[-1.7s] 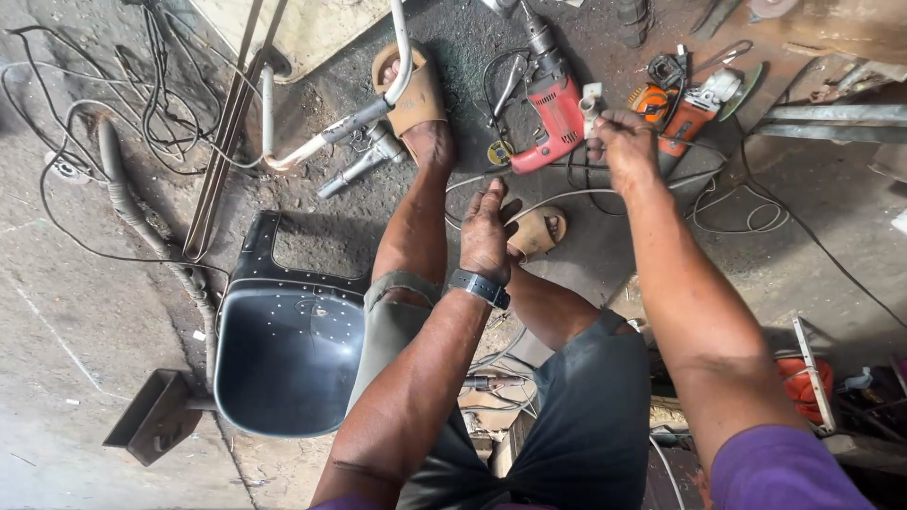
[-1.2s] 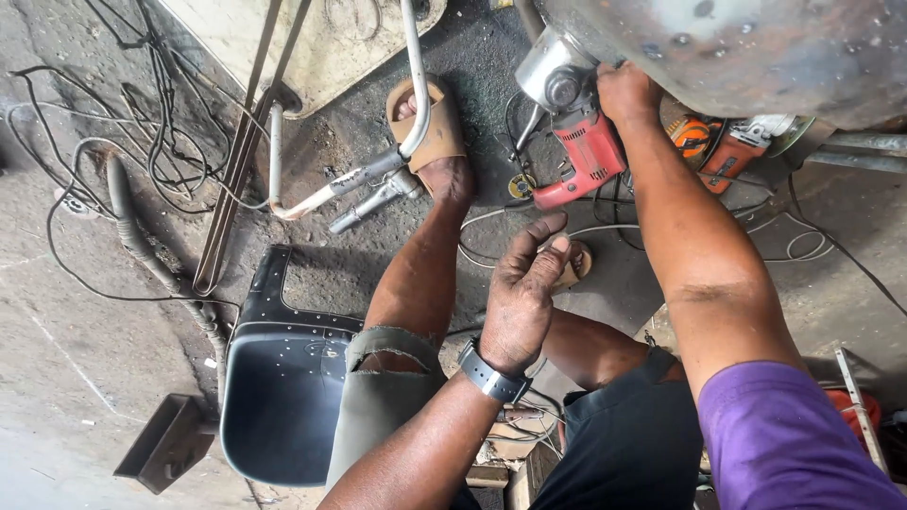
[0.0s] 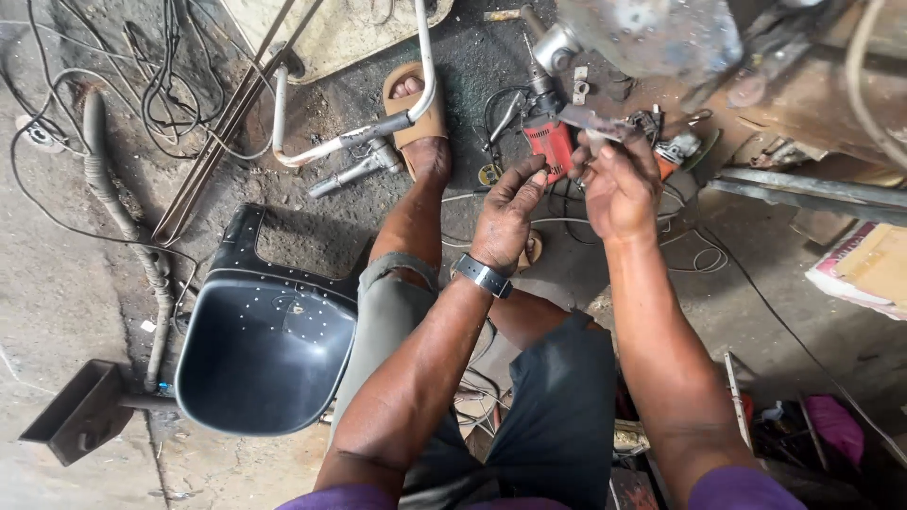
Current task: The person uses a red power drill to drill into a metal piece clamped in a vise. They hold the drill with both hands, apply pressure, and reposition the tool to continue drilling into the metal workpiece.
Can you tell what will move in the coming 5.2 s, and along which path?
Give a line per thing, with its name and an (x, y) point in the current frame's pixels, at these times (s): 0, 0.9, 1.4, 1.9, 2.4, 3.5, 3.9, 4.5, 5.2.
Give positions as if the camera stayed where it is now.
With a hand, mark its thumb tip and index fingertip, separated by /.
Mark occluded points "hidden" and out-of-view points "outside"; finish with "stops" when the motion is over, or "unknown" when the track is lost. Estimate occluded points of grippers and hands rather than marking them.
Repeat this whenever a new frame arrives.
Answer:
small flat metal plate: (595, 123) (784, 129) outside outside outside outside outside outside outside
steel vise handle: (537, 28) hidden hidden hidden hidden hidden outside (551, 13) outside
left hand: (539, 171)/(537, 151) (748, 191)/(895, 70) outside outside outside outside/(511, 13) outside outside/(524, 33) (594, 63)/(647, 47)
right hand: (603, 146)/(609, 130) (841, 162)/(826, 156) (805, 23)/(802, 43) (780, 11)/(759, 15) (765, 21)/(754, 28) (781, 6)/(753, 29) (780, 0)/(756, 32) (780, 12)/(759, 50) (788, 8)/(770, 36)

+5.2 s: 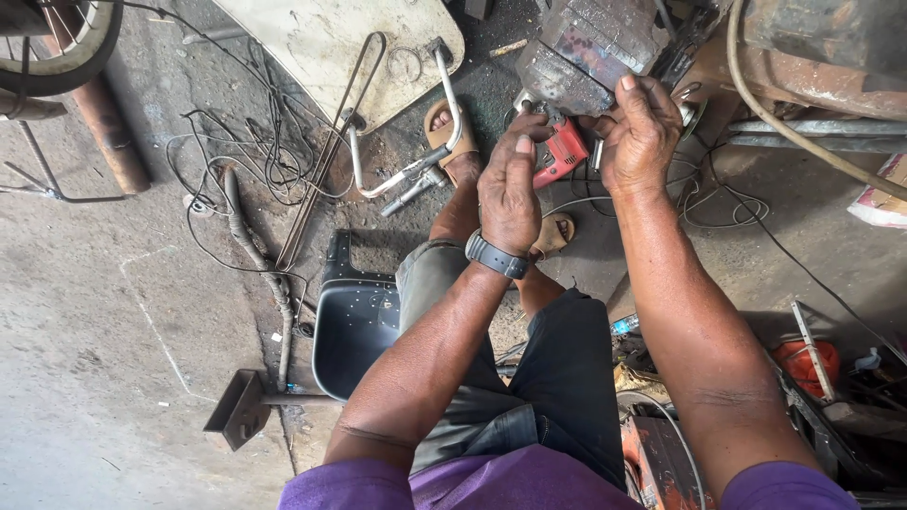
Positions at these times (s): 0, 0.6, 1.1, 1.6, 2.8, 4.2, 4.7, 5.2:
red power drill: (564, 144) (564, 144) (564, 144) (564, 144) (626, 202) hidden hidden hidden
steel vise handle: (527, 111) (535, 107) (554, 131) (577, 144) stops
left hand: (520, 144)/(547, 127) (551, 126)/(555, 124) (575, 141)/(528, 123) (550, 164)/(516, 151) (579, 245)/(572, 228) outside outside outside
right hand: (629, 80)/(628, 92) (645, 280)/(638, 281) (689, 235)/(685, 234) (608, 207)/(609, 203) (641, 198)/(644, 200) (765, 392)/(803, 413) (770, 418)/(788, 433) (751, 378)/(797, 395)

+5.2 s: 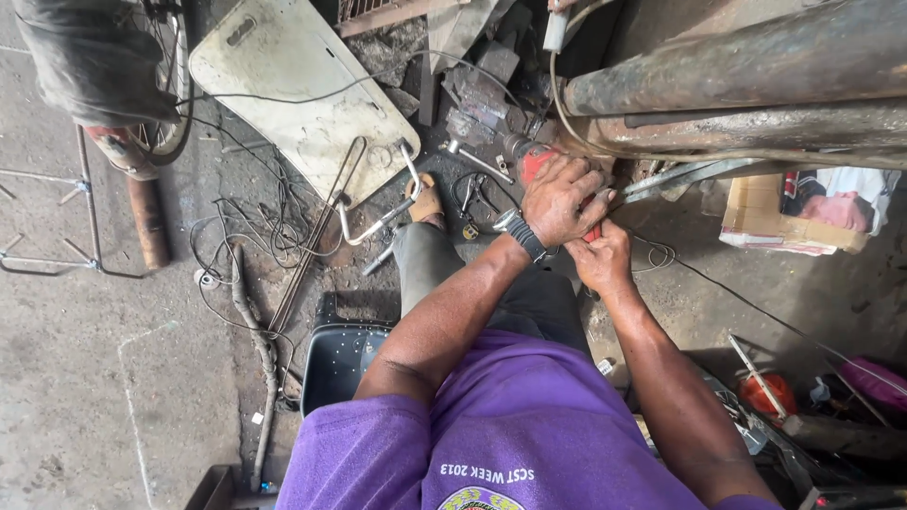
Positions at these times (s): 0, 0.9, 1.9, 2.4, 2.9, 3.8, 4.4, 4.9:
red power drill: (553, 173) (526, 176) (524, 159) (538, 128) (525, 116) (502, 130) (483, 106) (469, 85)
left hand: (606, 196)/(597, 188) (587, 192)/(582, 186) (584, 167)/(581, 160) (567, 141)/(560, 143) (589, 159)/(589, 137) (575, 174)/(556, 177) (539, 146)/(541, 151) (540, 127)/(546, 130)
right hand: (561, 229)/(583, 233) (546, 226)/(566, 224) (552, 217)/(574, 208) (547, 199)/(571, 188) (561, 193)/(576, 189) (554, 220)/(569, 204) (553, 215)/(571, 194) (558, 202)/(578, 185)

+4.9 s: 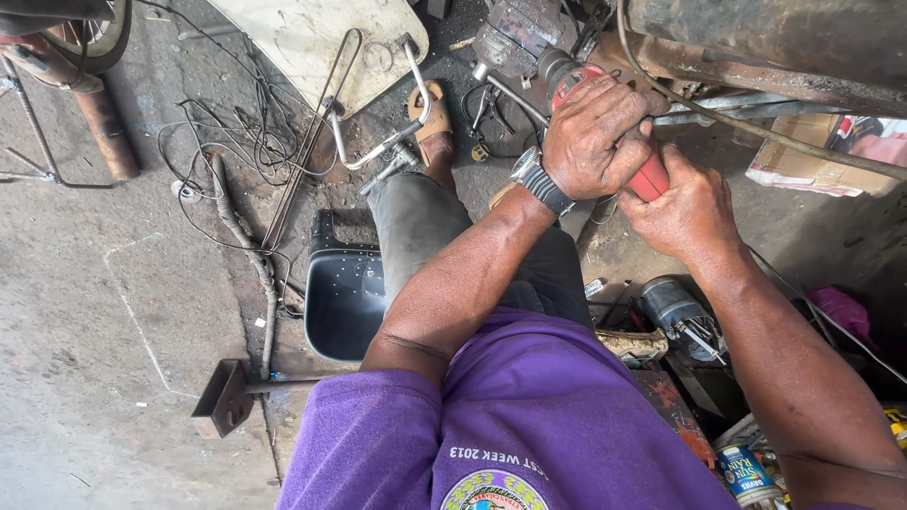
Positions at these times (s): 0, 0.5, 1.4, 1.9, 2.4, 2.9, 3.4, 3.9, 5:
red power drill: (592, 106) (587, 100) (586, 96) (586, 95) (598, 92) (594, 92) (592, 90) (593, 97) (587, 84)
left hand: (644, 119)/(648, 118) (634, 119)/(648, 110) (634, 115)/(653, 104) (629, 115)/(648, 109) (635, 113)/(655, 107) (634, 115)/(652, 110) (634, 115)/(654, 111) (638, 118)/(655, 112) (626, 109)/(648, 104)
right hand: (624, 189)/(655, 170) (626, 185)/(655, 159) (628, 183)/(655, 150) (623, 180)/(646, 150) (628, 183)/(646, 157) (627, 186)/(644, 153) (627, 187)/(642, 152) (629, 192)/(643, 151) (624, 182)/(634, 137)

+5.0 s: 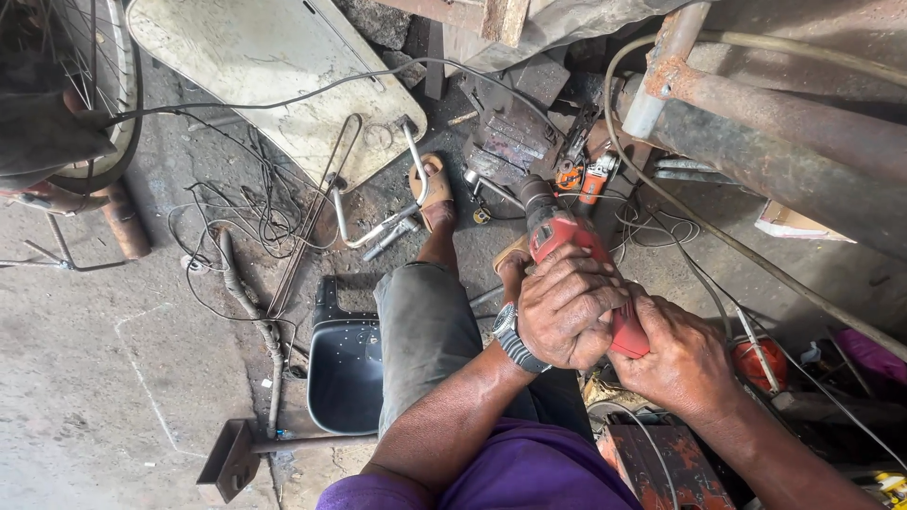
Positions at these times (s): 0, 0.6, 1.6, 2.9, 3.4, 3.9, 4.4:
red power drill: (570, 248) (567, 260) (565, 240) (572, 228) stops
left hand: (604, 312)/(628, 301) (599, 318)/(621, 301) (609, 313)/(620, 295) (615, 293)/(627, 275) stops
right hand: (616, 328)/(624, 286) (613, 322)/(626, 286) (612, 328)/(628, 285) (622, 322)/(634, 274) stops

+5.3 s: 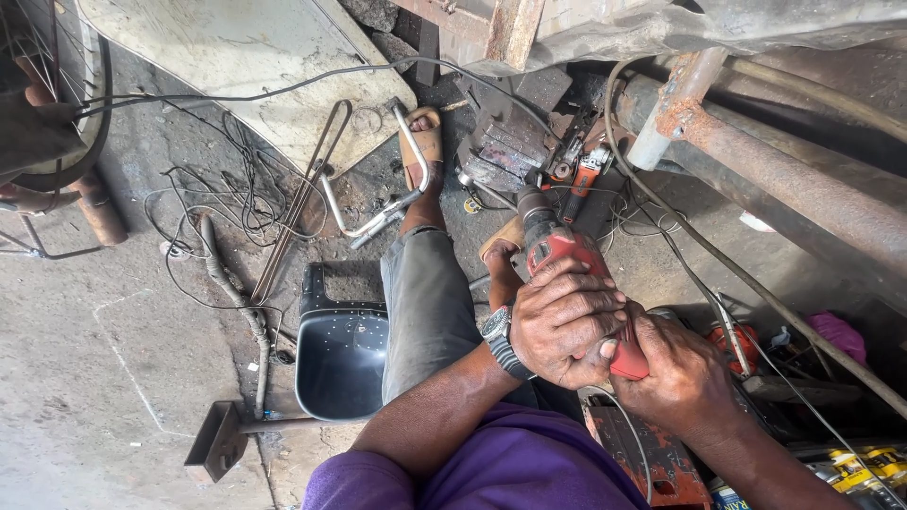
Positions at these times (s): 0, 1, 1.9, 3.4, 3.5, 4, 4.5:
red power drill: (567, 259) (545, 231) (539, 262) (530, 252) stops
left hand: (614, 345)/(623, 323) (587, 298)/(599, 284) (593, 348)/(603, 335) (580, 327)/(589, 315) (580, 328)/(589, 317) (588, 328)/(598, 314) (591, 326)/(598, 312)
right hand: (614, 347)/(627, 304) (601, 309)/(609, 279) (606, 351)/(616, 326) (588, 337)/(600, 311) (588, 340)/(598, 311) (600, 334)/(606, 315) (600, 333)/(606, 309)

